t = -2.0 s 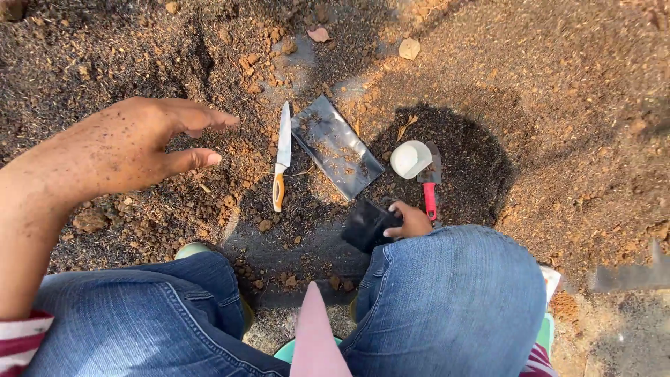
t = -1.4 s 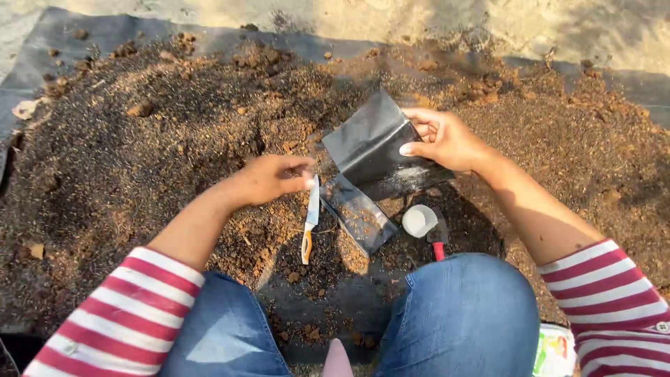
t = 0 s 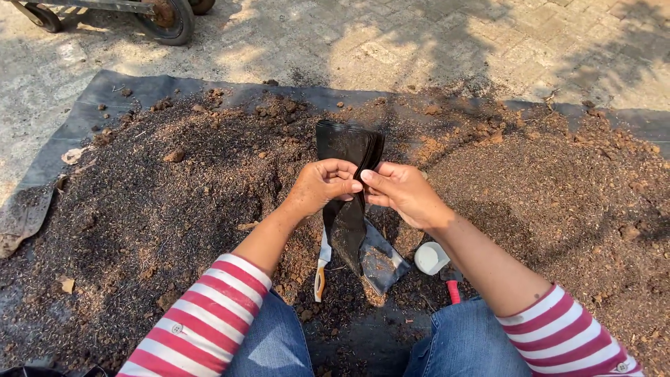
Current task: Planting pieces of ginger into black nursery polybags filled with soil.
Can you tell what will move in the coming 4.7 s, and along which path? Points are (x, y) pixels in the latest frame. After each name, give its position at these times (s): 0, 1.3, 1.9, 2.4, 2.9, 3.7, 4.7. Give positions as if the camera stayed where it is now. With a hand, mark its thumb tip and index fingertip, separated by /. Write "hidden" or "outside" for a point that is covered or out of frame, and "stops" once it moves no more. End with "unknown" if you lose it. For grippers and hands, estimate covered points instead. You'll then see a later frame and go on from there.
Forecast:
black nursery polybag: (354, 178) (489, 154) (336, 178) (327, 195) (322, 178) (343, 173) (410, 146)
flat black nursery polybag: (345, 194) (368, 198) (384, 254) stops
left hand: (357, 184)/(360, 173) (346, 181)/(341, 184) (325, 160)/(339, 174) (323, 187)/(329, 195) (296, 170)/(296, 180) (316, 177)/(326, 171) (369, 232)/(394, 234)
right hand: (370, 172)/(361, 178) (488, 152)/(488, 157) (342, 222)/(352, 210) (325, 189)/(337, 202) (351, 176)/(356, 184) (332, 184)/(336, 179) (372, 169)/(373, 153)

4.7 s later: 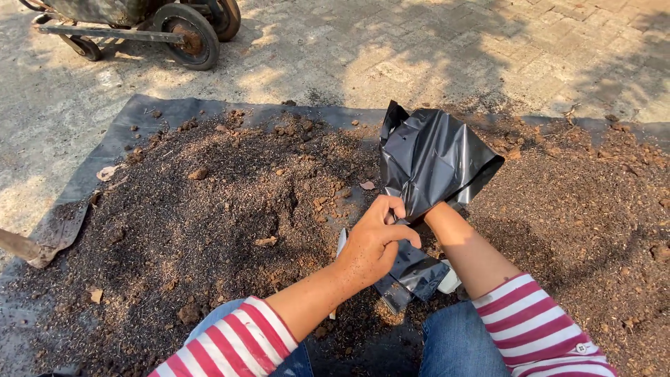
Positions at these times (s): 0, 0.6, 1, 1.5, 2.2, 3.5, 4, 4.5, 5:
black nursery polybag: (431, 159) (396, 173) (353, 195) (365, 171) (359, 149) (370, 134) (355, 159) (383, 192) (373, 191)
left hand: (391, 243)/(416, 246) (350, 201)/(361, 187) (323, 186)/(329, 176) (340, 198)/(347, 162) (310, 164)/(323, 162) (335, 161)/(359, 169) (293, 143)/(314, 138) (328, 156)/(349, 164) (327, 161)/(347, 168)
right hand: (392, 181)/(394, 165) (382, 192)/(382, 171) (354, 234)/(340, 205) (387, 170)/(409, 144) (402, 157)/(396, 170) (406, 149)/(394, 152) (413, 153)/(390, 150) (437, 141)/(418, 155) (420, 161)/(410, 171)

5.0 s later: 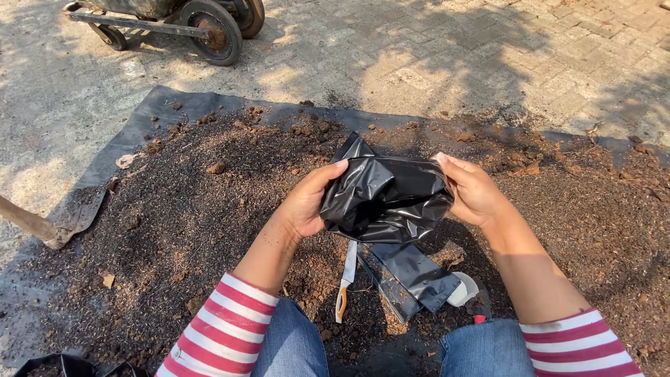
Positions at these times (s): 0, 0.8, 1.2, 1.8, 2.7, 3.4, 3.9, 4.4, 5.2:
black nursery polybag: (385, 195) (404, 160) (417, 156) (398, 158) (445, 165) (441, 135) (441, 138) (423, 152) (358, 135)
left hand: (341, 162)/(361, 170) (358, 161)/(367, 137) (405, 218)/(418, 205) (370, 169)/(371, 148) (397, 203)/(432, 177) (399, 183)/(424, 173) (401, 194)/(414, 165) (391, 175)/(389, 169) (329, 146)/(334, 148)
right hand: (434, 167)/(423, 177) (390, 179)/(393, 160) (393, 193)/(396, 175) (367, 212)/(375, 151) (411, 166)/(413, 150) (397, 166)/(405, 139) (412, 156)/(421, 136) (412, 158)/(412, 141) (381, 175)/(385, 161)

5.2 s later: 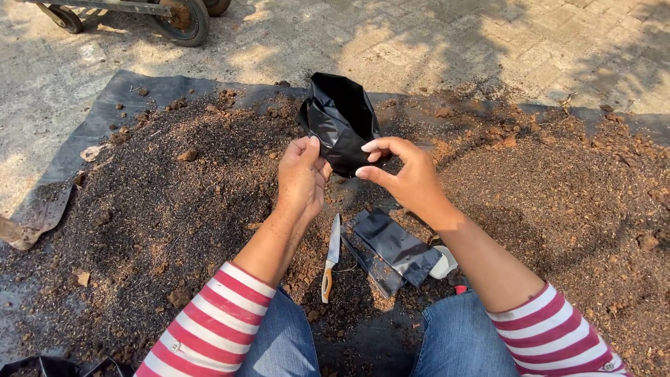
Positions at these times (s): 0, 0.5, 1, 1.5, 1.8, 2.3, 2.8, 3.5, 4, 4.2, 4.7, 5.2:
black nursery polybag: (339, 120) (373, 149) (362, 185) (367, 177) (371, 186) (340, 184) (344, 166) (368, 243) (379, 221) (368, 198) (376, 171) (398, 177)
left hand: (310, 133)/(316, 135) (344, 149)/(337, 131) (328, 175)/(370, 149) (318, 160)/(317, 155) (351, 163)/(349, 156) (319, 143)/(319, 152) (309, 137)/(322, 140) (354, 246)/(335, 221) (331, 242)/(320, 192) (324, 193)/(323, 174) (325, 186)/(349, 135) (343, 204)/(370, 144)
right hand: (365, 161)/(368, 146) (390, 146)/(390, 136) (401, 195)/(395, 196) (429, 177)/(419, 169) (414, 149)/(412, 136) (390, 182)/(400, 178) (373, 195)/(381, 176) (408, 213)/(405, 202) (424, 221)/(440, 214) (402, 229)/(422, 215) (369, 188)/(366, 166) (357, 204)/(367, 144)

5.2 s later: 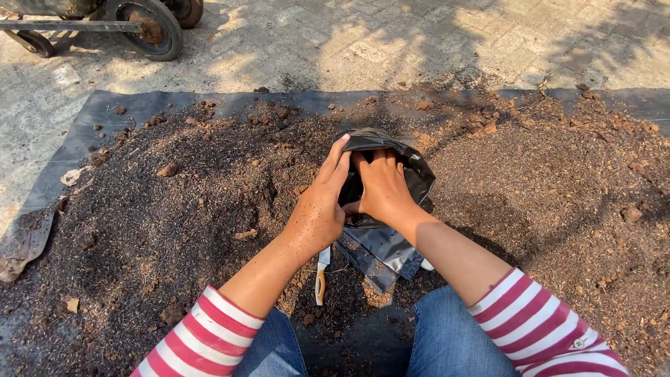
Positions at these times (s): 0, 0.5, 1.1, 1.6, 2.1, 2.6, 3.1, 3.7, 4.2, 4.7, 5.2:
black nursery polybag: (382, 176) (377, 176) (220, 164) (265, 159) (222, 157) (169, 182) (172, 265) (263, 290) (279, 316) (301, 341) (277, 355)
red-handled garden trowel: (455, 278) (455, 278) (455, 278) (450, 279) (467, 243) (286, 299) (268, 278) (216, 272) (127, 307) (193, 306) (150, 288)
left hand: (330, 208)/(350, 146) (325, 200)/(341, 137) (200, 204)/(168, 150) (242, 194)/(218, 136) (207, 195)/(165, 147) (162, 221)/(103, 177) (148, 295)/(134, 251) (254, 321)/(226, 286) (263, 345)/(248, 312) (277, 374)/(276, 332) (264, 374)/(268, 335)
right hand: (345, 206)/(350, 146) (351, 202)/(357, 149) (349, 311)/(346, 308) (448, 310)/(467, 301) (469, 273)/(481, 267) (327, 313)/(334, 315) (317, 296)/(321, 289) (328, 274)/(330, 263) (307, 282)/(298, 271) (294, 311)/(298, 309) (237, 306)/(241, 305)

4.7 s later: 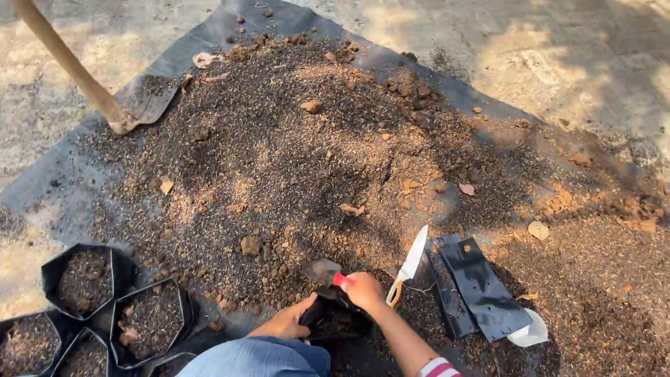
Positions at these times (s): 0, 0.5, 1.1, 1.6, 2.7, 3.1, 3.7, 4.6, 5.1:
black nursery polybag: (335, 314) (310, 313) (324, 267) (331, 267) (344, 281) (324, 286) (340, 287) stops
red-handled garden trowel: (334, 276) (287, 244) (336, 232) (346, 276) (363, 298) (379, 293) (396, 341) (370, 261) (393, 255)
left hand: (308, 336)/(318, 295) (296, 330)/(312, 295) (300, 291)/(298, 253) (307, 284)/(304, 245) (325, 263)/(334, 256) (294, 290)/(302, 264) (303, 236)/(331, 204) (337, 255)/(360, 243) (321, 249)/(341, 238)
right hand: (344, 285)/(345, 284) (291, 251)/(293, 250) (342, 240)/(342, 231) (356, 285)/(357, 279) (374, 310)/(367, 301) (399, 299)/(391, 279) (404, 352)/(400, 353) (367, 264)/(365, 262) (394, 261)/(387, 257)

